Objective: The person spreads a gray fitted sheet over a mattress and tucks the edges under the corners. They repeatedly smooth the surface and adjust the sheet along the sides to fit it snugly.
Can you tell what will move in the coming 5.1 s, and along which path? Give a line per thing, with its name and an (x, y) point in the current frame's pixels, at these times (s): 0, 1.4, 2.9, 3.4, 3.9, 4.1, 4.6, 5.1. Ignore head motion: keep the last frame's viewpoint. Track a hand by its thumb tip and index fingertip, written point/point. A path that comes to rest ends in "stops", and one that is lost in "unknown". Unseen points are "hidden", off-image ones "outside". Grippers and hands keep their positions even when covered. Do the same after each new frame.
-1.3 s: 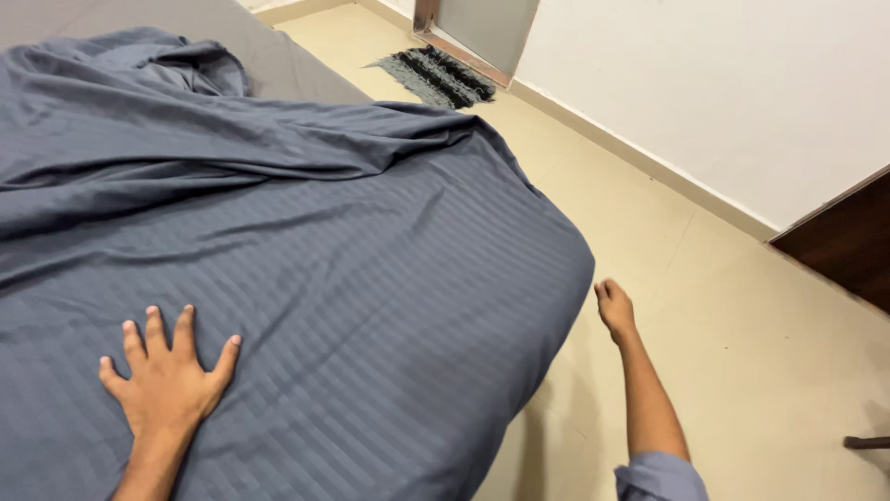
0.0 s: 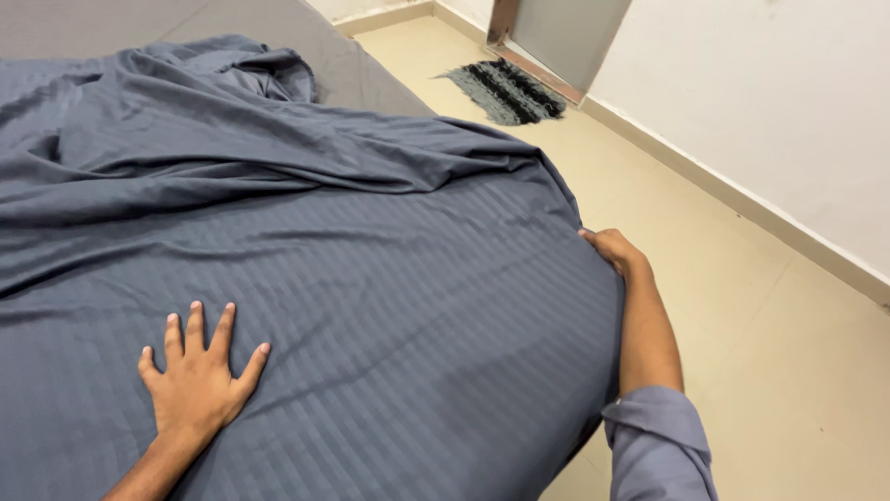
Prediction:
blue-gray striped fitted sheet: (292, 264) (314, 257) (329, 216) (310, 218) (324, 210) (350, 199) (375, 207) (364, 211)
left hand: (262, 351)/(225, 307) (438, 293)/(398, 254) (509, 257)/(481, 226) (510, 256)/(486, 224) (510, 259)/(485, 226) (510, 258)/(483, 225) (509, 260)/(481, 226) (507, 257)/(480, 214)
right hand: (579, 227)/(585, 246) (542, 259)/(560, 230) (522, 147)/(533, 152) (504, 118)/(519, 117) (518, 142)/(523, 154) (561, 214)/(577, 218) (629, 276)/(626, 294) (640, 292)/(627, 305)

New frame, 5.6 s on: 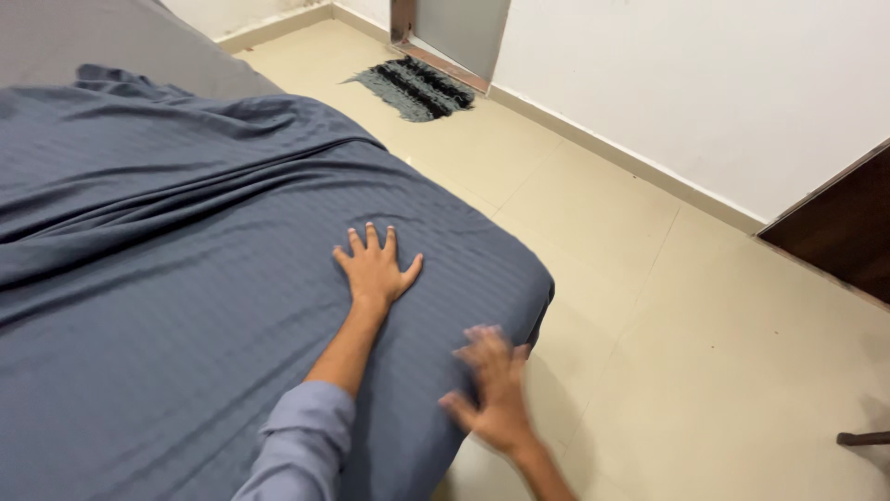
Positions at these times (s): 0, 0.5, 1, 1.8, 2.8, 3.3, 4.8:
blue-gray striped fitted sheet: (222, 257) (47, 361) outside (2, 355) outside outside outside
left hand: (418, 261)/(388, 231) outside/(332, 466) outside outside outside outside outside
right hand: (448, 399)/(464, 358) (417, 395)/(420, 366) (438, 420)/(447, 416) (448, 457)/(437, 447) outside outside outside

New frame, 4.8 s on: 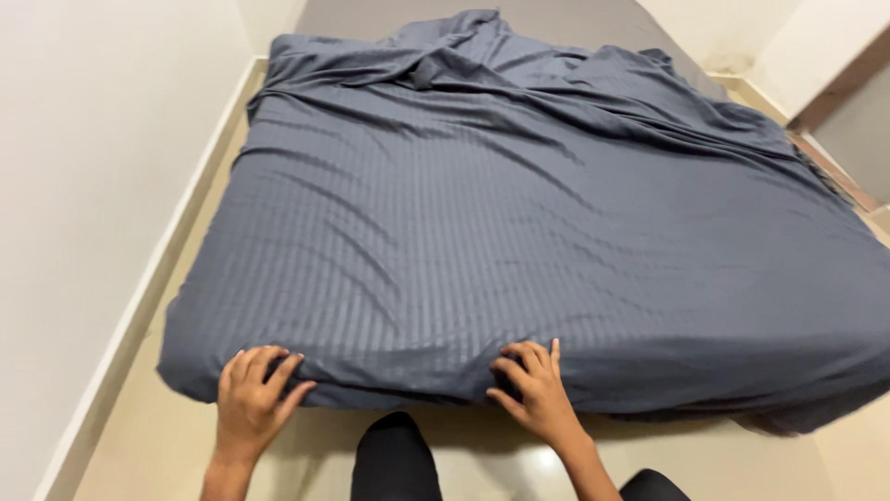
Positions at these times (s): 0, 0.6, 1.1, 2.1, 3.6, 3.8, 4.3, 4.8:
left hand: (308, 381)/(294, 360) (140, 359)/(149, 367) (173, 375)/(181, 384) (398, 404)/(380, 381) (237, 405)/(251, 380) (240, 386)/(246, 378) (211, 369)/(214, 357) (158, 361)/(169, 355)
right hand: (494, 393)/(500, 372) (474, 398)/(475, 374) (482, 384)/(475, 376) (434, 412)/(455, 394) (462, 361)/(450, 360) (435, 408)/(426, 392) (374, 357)/(350, 355) (510, 371)/(460, 364)

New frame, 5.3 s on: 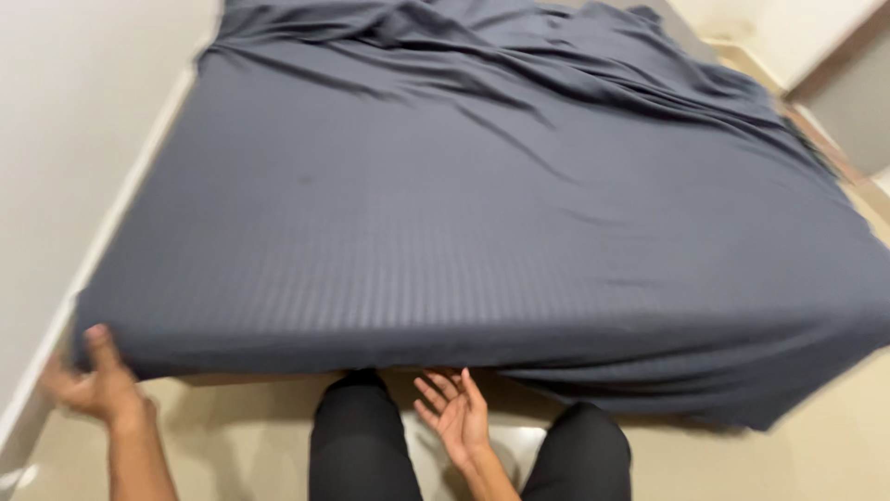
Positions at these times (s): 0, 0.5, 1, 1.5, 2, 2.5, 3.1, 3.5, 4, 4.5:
blue-gray striped fitted sheet: (452, 188) (486, 200) (498, 178) (481, 188) (477, 191) (470, 194) (477, 188) (481, 183) stops
left hand: (94, 334)/(55, 346) (372, 404)/(355, 379) (436, 376)/(415, 358) (420, 356)/(414, 346) (376, 379)/(377, 380) (378, 373)/(380, 384) (411, 386)/(410, 367) (421, 397)/(412, 365) (402, 394)/(401, 381) (390, 362)/(404, 309)
right hand: (468, 369)/(447, 374) (566, 379)/(550, 368) (567, 379)/(544, 353) (583, 353)/(545, 338) (558, 346)/(513, 334) (481, 444)/(495, 403) (459, 380)/(480, 365) (437, 425)/(459, 367) (455, 379)/(464, 333) (462, 329)/(442, 307)

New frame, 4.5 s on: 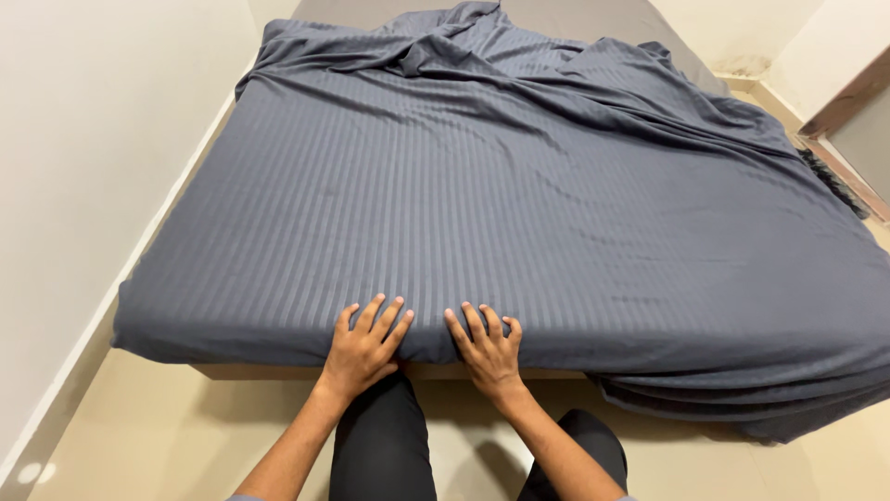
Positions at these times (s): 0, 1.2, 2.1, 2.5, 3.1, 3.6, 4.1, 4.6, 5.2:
blue-gray striped fitted sheet: (494, 195) (430, 190) (479, 196) (515, 198) (562, 204) (575, 194) (584, 189) (620, 187) (662, 165)
left hand: (397, 361)/(411, 310) (126, 320)/(119, 334) (336, 279)/(306, 248) (426, 292)/(405, 252) (422, 303)/(400, 261) (553, 263)/(517, 221) (729, 321)/(712, 276) (709, 312)/(711, 276) (699, 309)/(702, 271)
right hand: (467, 333)/(448, 310) (427, 303)/(443, 264) (427, 310)/(443, 273) (688, 330)/(720, 312) (772, 311)/(787, 295) (791, 322)/(806, 304) (789, 321)/(810, 306) (853, 372)/(834, 386) (798, 288)/(830, 281)

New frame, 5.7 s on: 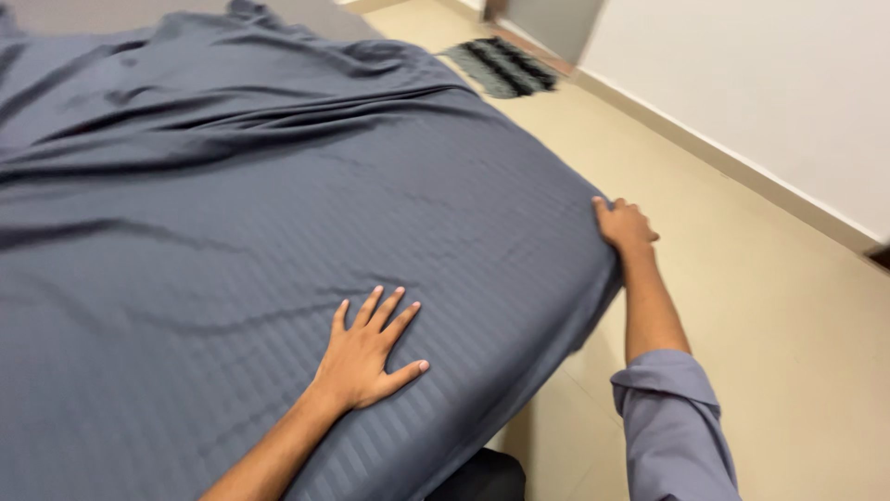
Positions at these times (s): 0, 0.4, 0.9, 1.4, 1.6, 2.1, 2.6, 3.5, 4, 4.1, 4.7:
blue-gray striped fitted sheet: (285, 223) (234, 274) (228, 303) (216, 304) (222, 309) (194, 349) (125, 411) (96, 424) (110, 411) (109, 412) (104, 423)
left hand: (426, 366)/(414, 304) (414, 361)/(401, 298) (413, 364)/(395, 304) (413, 358)/(394, 301) (418, 358)/(398, 303) (394, 345)/(377, 324) outside outside outside outside outside
right hand: (596, 200)/(618, 203) (590, 182)/(591, 184) (586, 179)/(589, 181) (599, 191)/(608, 193) (600, 259)/(623, 238) (438, 456)/(429, 459) (428, 482)/(433, 457) outside/(399, 496) outside outside outside

